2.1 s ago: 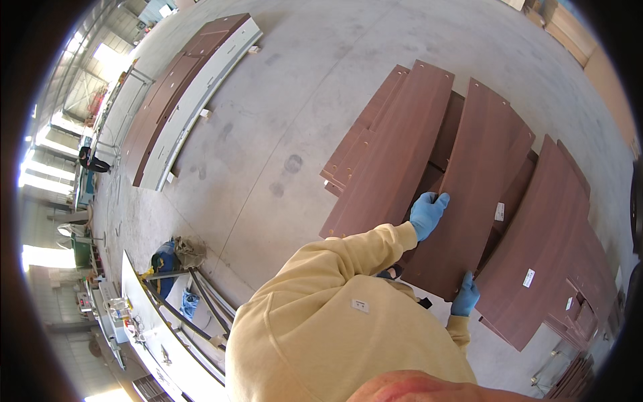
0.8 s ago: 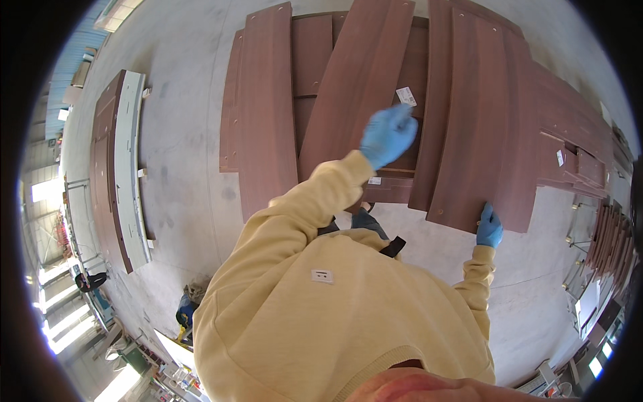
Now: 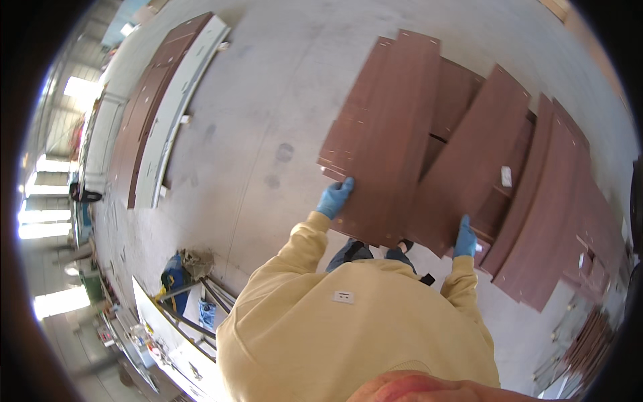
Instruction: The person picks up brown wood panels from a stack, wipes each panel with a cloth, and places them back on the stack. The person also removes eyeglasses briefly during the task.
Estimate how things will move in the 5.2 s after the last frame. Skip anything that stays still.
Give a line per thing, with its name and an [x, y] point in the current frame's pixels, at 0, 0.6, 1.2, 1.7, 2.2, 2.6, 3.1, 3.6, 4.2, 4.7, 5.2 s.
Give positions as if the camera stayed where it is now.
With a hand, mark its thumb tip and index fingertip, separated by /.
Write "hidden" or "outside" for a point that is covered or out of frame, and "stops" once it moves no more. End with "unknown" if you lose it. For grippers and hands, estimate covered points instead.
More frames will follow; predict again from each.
long brown wood panel: [470, 158] [472, 158] [474, 166] [476, 169] [486, 158] [457, 104] [253, 169] [204, 316] [200, 346] stops
left hand: [352, 179]/[347, 190] [348, 182]/[344, 184] [380, 198]/[367, 172] [433, 194]/[427, 171] [474, 182]/[472, 174] [425, 171]/[426, 156] [249, 247]/[248, 233] [208, 351]/[207, 343] [203, 373]/[204, 367] [204, 370]/[208, 369] [211, 380]/[211, 382]
right hand: [465, 216]/[460, 227] [476, 211]/[465, 222] [491, 212]/[482, 223] [501, 214]/[492, 224] [497, 219]/[486, 233] [470, 203]/[463, 204] [309, 207]/[311, 215] [212, 310]/[219, 306] [189, 337]/[198, 335] [189, 343]/[198, 342] [198, 353]/[202, 348]

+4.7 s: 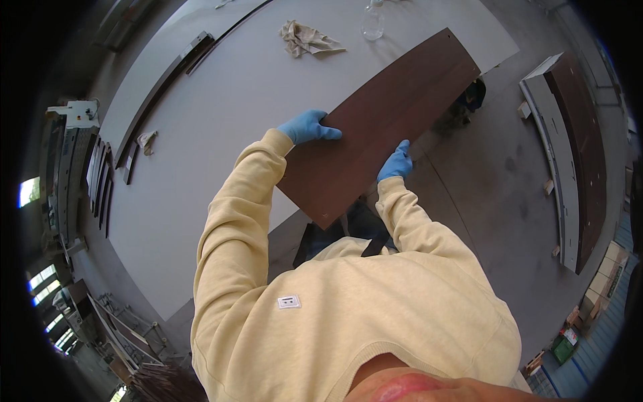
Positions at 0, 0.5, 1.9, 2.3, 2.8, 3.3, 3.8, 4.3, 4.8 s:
long brown wood panel: [380, 121] [363, 113] [374, 112] [377, 109] [381, 106] [380, 108] [378, 110] [380, 107] [376, 104]
beige wiping cloth: [306, 40] [306, 40] [399, 48] [444, 35] [441, 31] [444, 47] [412, 81] [426, 46] [345, 108]
left hand: [335, 134]/[329, 125] [299, 115]/[290, 100] [301, 144]/[281, 127] unknown
right hand: [406, 136]/[392, 143] [376, 138]/[381, 152] [397, 69]/[393, 63] [437, 41]/[433, 36] [435, 44]/[432, 40] [446, 66]/[444, 62] [423, 100]/[419, 97] [433, 59]/[429, 54] [367, 115]/[358, 109]

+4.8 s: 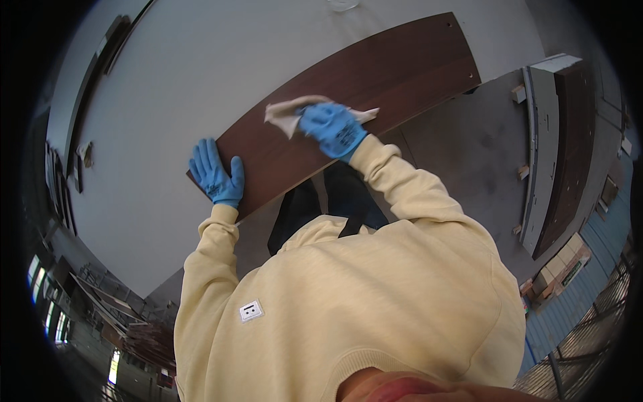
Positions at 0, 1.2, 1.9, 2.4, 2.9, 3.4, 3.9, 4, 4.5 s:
long brown wood panel: [337, 98] [290, 142] [304, 126] [305, 128] [322, 116] [329, 110] [308, 126] stops
beige wiping cloth: [289, 115] [261, 89] [192, 192] [356, 100] [347, 92] [340, 72] [342, 37] [344, 37] [216, 203]
left hand: [236, 157]/[210, 140] [259, 204]/[237, 193] [248, 151]/[243, 125] [249, 149]/[245, 122] [245, 157]/[239, 134] [245, 163]/[236, 140] [269, 178]/[257, 157] [287, 197]/[277, 174] [305, 186]/[296, 164]
right hand: [320, 120]/[307, 114] [263, 111]/[256, 108] [215, 206]/[204, 202] [341, 129]/[334, 126] [363, 115]/[354, 108] [369, 74]/[365, 67] [349, 57]/[344, 49] [343, 59]/[338, 52] [237, 200]/[225, 207]

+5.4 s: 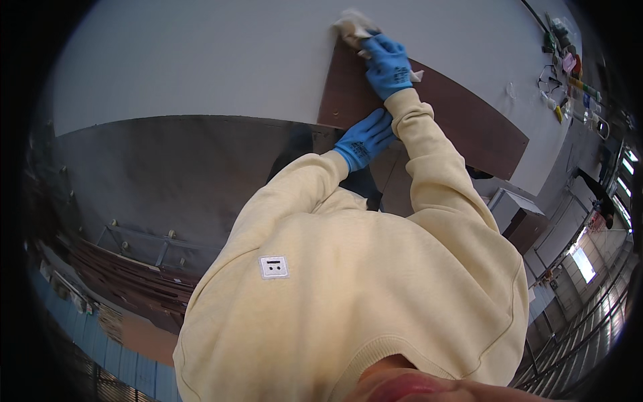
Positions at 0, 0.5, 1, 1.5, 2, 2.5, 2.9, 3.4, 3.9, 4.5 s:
long brown wood panel: [437, 109] [436, 107] [436, 111] [441, 117] [441, 114] [434, 113] [424, 110] [437, 115] [454, 123] [427, 118]
beige wiping cloth: [355, 30] [367, 42] [503, 103] [504, 128] [536, 178] [506, 207] [520, 164] [516, 147] [527, 150] [500, 103]
left hand: [382, 139]/[395, 129] [381, 140]/[397, 128] [370, 136]/[390, 122] [361, 135]/[384, 120] [365, 135]/[384, 111] [362, 128]/[387, 98] [337, 87]/[303, 64] [296, 37]/[267, 58] [311, 38]/[289, 47] [312, 52]/[305, 59]
right hand: [372, 58]/[364, 46] [380, 70]/[371, 56] [500, 116]/[503, 108] [491, 149]/[500, 140] [527, 181]/[532, 176] [514, 204]/[513, 202] [516, 175]/[520, 169] [508, 150]/[507, 146] [521, 154]/[524, 148] [496, 121]/[500, 111]

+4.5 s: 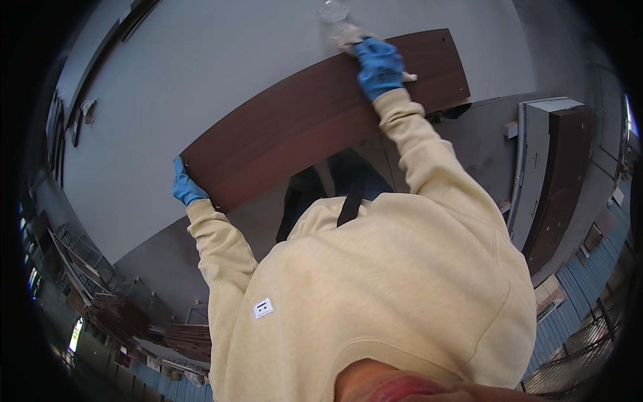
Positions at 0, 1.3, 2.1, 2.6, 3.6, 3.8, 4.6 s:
long brown wood panel: [321, 111] [361, 114] [344, 123] [340, 115] [361, 107] [363, 105] [361, 102]
beige wiping cloth: [350, 38] [479, 57] [329, 100] [292, 128] [402, 81] [424, 92] [413, 55]
left hand: [177, 161]/[184, 161] [172, 200]/[179, 183] [219, 201]/[222, 192] [231, 188]/[236, 182] [320, 116]/[310, 88] [317, 117]/[308, 88] [320, 109]/[312, 83]
right hand: [367, 58]/[357, 45] [495, 74]/[493, 66] [361, 120]/[351, 100] [310, 137]/[297, 129] [417, 102]/[417, 92] [433, 116]/[433, 105] [415, 73]/[421, 61]

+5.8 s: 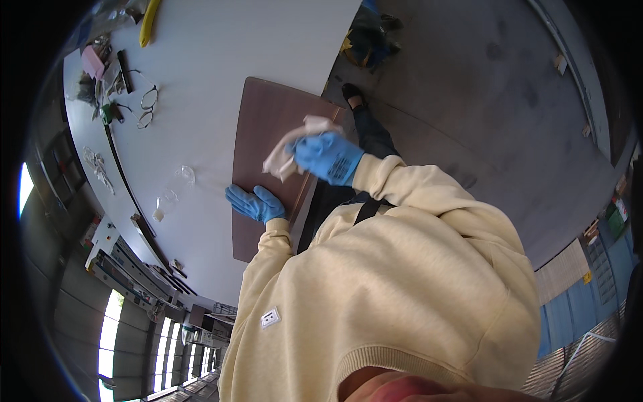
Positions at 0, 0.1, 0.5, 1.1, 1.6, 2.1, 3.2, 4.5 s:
long brown wood panel: [269, 176] [275, 170] [265, 189] [266, 187] [257, 199] [260, 191] [263, 189] [267, 193]
beige wiping cloth: [289, 151] [294, 109] [256, 116] [238, 238] [228, 258] [266, 271] [288, 233] [269, 271]
left hand: [257, 185]/[231, 185] [260, 184]/[233, 185] [269, 182]/[239, 183] [306, 191]/[283, 187] [302, 206]/[280, 201] [299, 193]/[281, 188] [307, 193]/[297, 182] [277, 255]/[276, 254]
right hand: [309, 160]/[297, 150] [325, 116]/[315, 106] [287, 109]/[267, 103] [256, 237]/[250, 238] [241, 255]/[239, 259] [266, 260]/[263, 268] [287, 226]/[287, 231] [272, 267]/[271, 268]

